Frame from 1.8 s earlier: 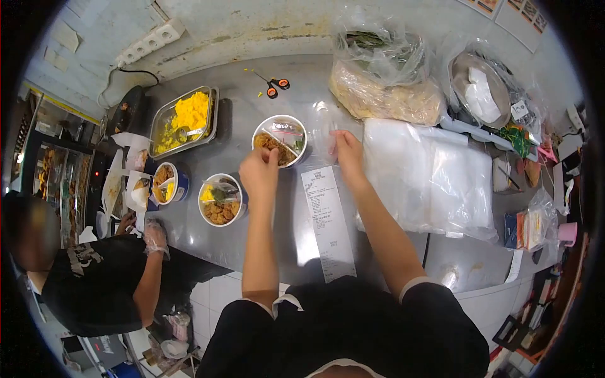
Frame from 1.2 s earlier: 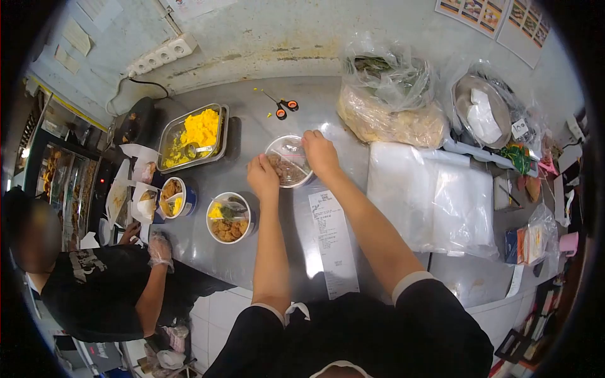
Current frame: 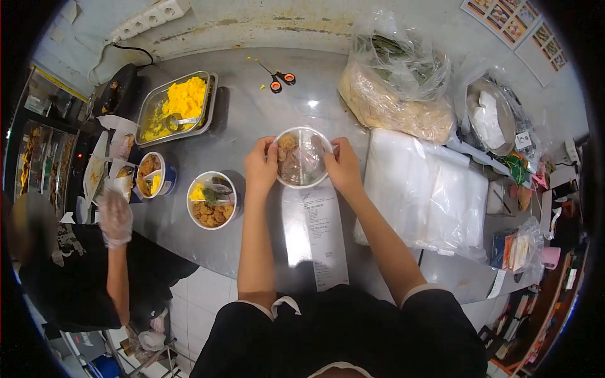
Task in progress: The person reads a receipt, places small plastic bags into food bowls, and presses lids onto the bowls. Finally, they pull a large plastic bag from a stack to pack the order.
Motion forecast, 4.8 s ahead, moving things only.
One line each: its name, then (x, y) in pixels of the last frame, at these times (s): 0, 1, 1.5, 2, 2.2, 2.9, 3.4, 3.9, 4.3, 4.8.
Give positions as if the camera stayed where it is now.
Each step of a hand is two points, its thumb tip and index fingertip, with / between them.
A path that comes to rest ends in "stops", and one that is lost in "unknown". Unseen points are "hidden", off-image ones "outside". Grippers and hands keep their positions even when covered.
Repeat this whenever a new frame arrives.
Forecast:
clear plastic lid: (302, 157) (303, 171) (303, 164) (298, 150) (297, 149) (295, 147) stops
paper food bowl with chicken and sauce packets: (302, 159) (303, 173) (303, 166) (298, 152) (297, 151) (295, 149) stops
left hand: (274, 145)/(273, 141) (277, 149)/(270, 163) (276, 166)/(270, 168) (268, 143)/(266, 145) (267, 143)/(265, 146) (265, 136)/(261, 138) (265, 134)/(259, 137) (267, 134)/(260, 140) (268, 133)/(263, 140) (267, 131)/(271, 141)
right hand: (326, 150)/(332, 146) (313, 137)/(319, 142) (325, 144)/(326, 144) (321, 153)/(326, 132) (324, 143)/(328, 118) (301, 118)/(304, 117) (302, 112)/(299, 118) (298, 108)/(298, 110) stops

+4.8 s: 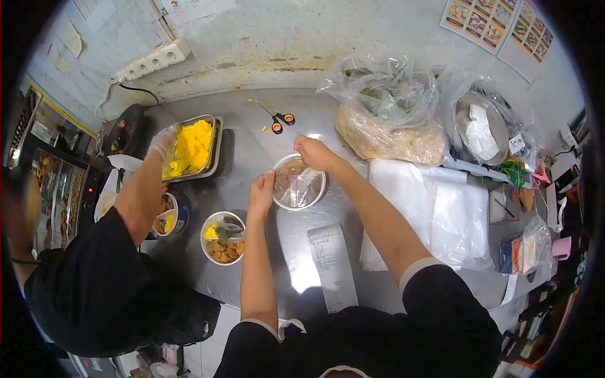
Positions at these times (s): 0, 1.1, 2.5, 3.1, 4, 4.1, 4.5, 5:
clear plastic lid: (299, 181) (299, 178) (308, 175) (306, 180) (311, 183) (314, 181) (315, 185) (316, 178)
paper food bowl with chicken and sauce packets: (299, 183) (299, 179) (308, 176) (309, 184) (313, 185) (315, 183) (315, 186) (316, 181)
left hand: (272, 171)/(275, 180) (281, 155)/(282, 165) (311, 150)/(309, 146) (312, 149)/(305, 153) (310, 154)/(305, 157) (309, 153)/(307, 154) (312, 154)/(308, 162) (297, 159)/(295, 162)
right hand: (295, 145)/(297, 146) (292, 150)/(303, 154) (325, 155)/(329, 154) (321, 155)/(325, 152) (311, 153)/(311, 152) (312, 147)/(321, 159) (314, 150)/(323, 161) (337, 165)/(335, 162)

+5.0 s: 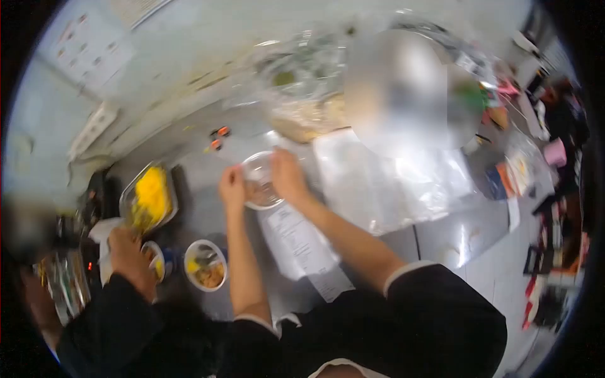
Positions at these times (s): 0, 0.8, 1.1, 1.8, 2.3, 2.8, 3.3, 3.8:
steel mixing bowl: (418, 64) (418, 64) (418, 64) (418, 64) (418, 64) (418, 64) (410, 43) (390, 30)
left hand: (238, 169)/(239, 172) (239, 159)/(235, 163) (229, 162)/(230, 170) (269, 227)/(269, 224) (252, 195)/(247, 195) (245, 224)/(252, 225) (437, 81)/(430, 62) (423, 34)/(413, 36)
right hand: (273, 161)/(273, 158) (275, 157)/(277, 155) (275, 155)/(276, 156) (294, 237)/(293, 217) (291, 231)/(291, 212) (392, 169)/(400, 164) (437, 58)/(441, 44) (477, 50)/(475, 39)

